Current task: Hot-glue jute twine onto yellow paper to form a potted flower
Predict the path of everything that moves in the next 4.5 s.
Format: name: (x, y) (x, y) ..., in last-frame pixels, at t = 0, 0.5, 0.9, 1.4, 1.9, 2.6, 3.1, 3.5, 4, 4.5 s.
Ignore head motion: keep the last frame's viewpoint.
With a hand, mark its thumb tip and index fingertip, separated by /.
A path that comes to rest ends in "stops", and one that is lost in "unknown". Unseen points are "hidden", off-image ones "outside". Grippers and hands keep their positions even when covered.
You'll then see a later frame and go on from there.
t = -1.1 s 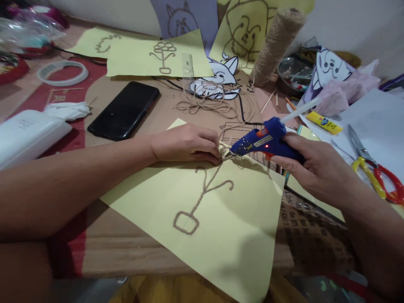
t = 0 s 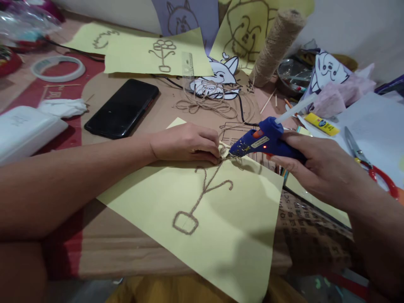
blue hot glue gun: (265, 141) (264, 141) (264, 140) (267, 136) (267, 138) (288, 113) (285, 115) (289, 126) stops
left hand: (217, 161)/(218, 162) (217, 161)/(218, 162) (217, 161)/(218, 162) (216, 161)/(218, 162) (218, 158)/(219, 158) (221, 155)/(222, 156) (220, 156)/(221, 153) (220, 154)/(221, 152) (220, 153)/(221, 152) (221, 151)/(223, 152)
right hand: (267, 157)/(264, 153) (267, 158)/(261, 147) (267, 157)/(259, 143) (267, 153)/(264, 144) (269, 155)/(267, 146) (293, 122)/(287, 132) (291, 120)/(293, 121) (245, 161)/(233, 159) (237, 161)/(226, 159) (233, 161)/(223, 159)

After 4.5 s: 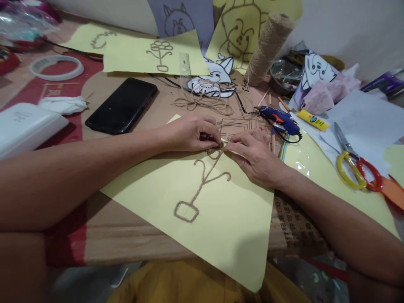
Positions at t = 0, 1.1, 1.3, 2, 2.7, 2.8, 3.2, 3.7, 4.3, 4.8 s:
right hand: (230, 154)/(221, 153) (233, 150)/(224, 148) (233, 151)/(223, 151) (233, 151)/(223, 151) (228, 156)/(218, 152) (227, 156)/(219, 152) (229, 156)/(219, 151) (283, 127)/(274, 123) (349, 165)/(352, 168) (338, 164)/(361, 156)

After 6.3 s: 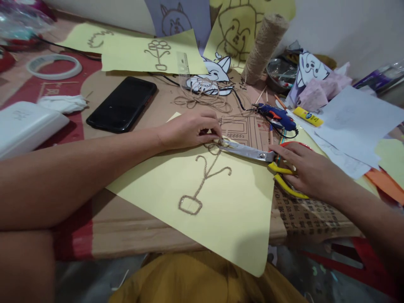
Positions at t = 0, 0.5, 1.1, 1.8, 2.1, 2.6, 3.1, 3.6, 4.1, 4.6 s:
blue hot glue gun: (277, 116) (277, 116) (277, 116) (277, 116) (277, 116) (275, 115) (274, 115) (273, 114) (258, 132) (254, 134)
scissors with red and yellow handles: (268, 157) (266, 157) (266, 158) (310, 152) (331, 153) (327, 154) (320, 155) stops
strand of jute twine: (222, 138) (221, 138) (221, 138) (218, 128) (218, 126) (219, 123) stops
left hand: (219, 137)/(220, 139) (219, 137)/(220, 139) (222, 138)/(219, 139) (214, 130)/(216, 130) (216, 126)/(215, 126) (217, 124)/(213, 125) (217, 120)/(213, 121) stops
right hand: (282, 168)/(268, 148) (277, 167)/(262, 149) (277, 161)/(265, 148) (312, 166)/(308, 143) (326, 161)/(329, 156) (279, 117)/(282, 124) unknown

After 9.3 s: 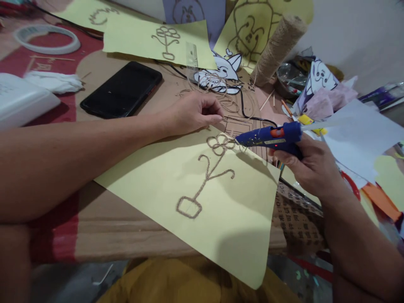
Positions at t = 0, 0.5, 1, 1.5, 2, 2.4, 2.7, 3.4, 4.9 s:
blue hot glue gun: (275, 137) (297, 121) (308, 116) (293, 128) (289, 129) (286, 132) (284, 133) (285, 132) (294, 121)
strand of jute twine: (225, 119) (227, 115) (225, 115) (225, 118) (225, 119) (224, 118) (225, 119) (225, 117) (228, 111)
left hand: (223, 121)/(220, 121) (225, 116)/(221, 117) (225, 116)/(218, 116) (224, 119)/(219, 120) (222, 120)/(219, 119) (223, 118)/(218, 119) (224, 120)/(218, 119) (223, 117)/(218, 117) (228, 112)/(219, 116)
right hand: (271, 152)/(266, 139) (293, 136)/(288, 133) (307, 129)/(300, 130) (294, 141)/(284, 140) (291, 142)/(282, 140) (287, 143)/(280, 143) (286, 143)/(276, 140) (286, 144)/(279, 143) (289, 135)/(281, 132)

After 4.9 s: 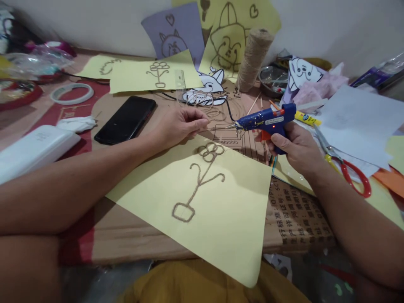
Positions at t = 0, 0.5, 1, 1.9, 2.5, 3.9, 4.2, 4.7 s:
strand of jute twine: (211, 122) (228, 120) (223, 117) (222, 117) (226, 118) (227, 121) stops
left hand: (211, 123)/(205, 127) (230, 119)/(222, 126) (226, 120)/(217, 117) (223, 118)/(218, 118) (226, 118)/(220, 125) (226, 123)/(220, 126) stops
right hand: (268, 134)/(264, 132) (274, 133)/(271, 122) unknown

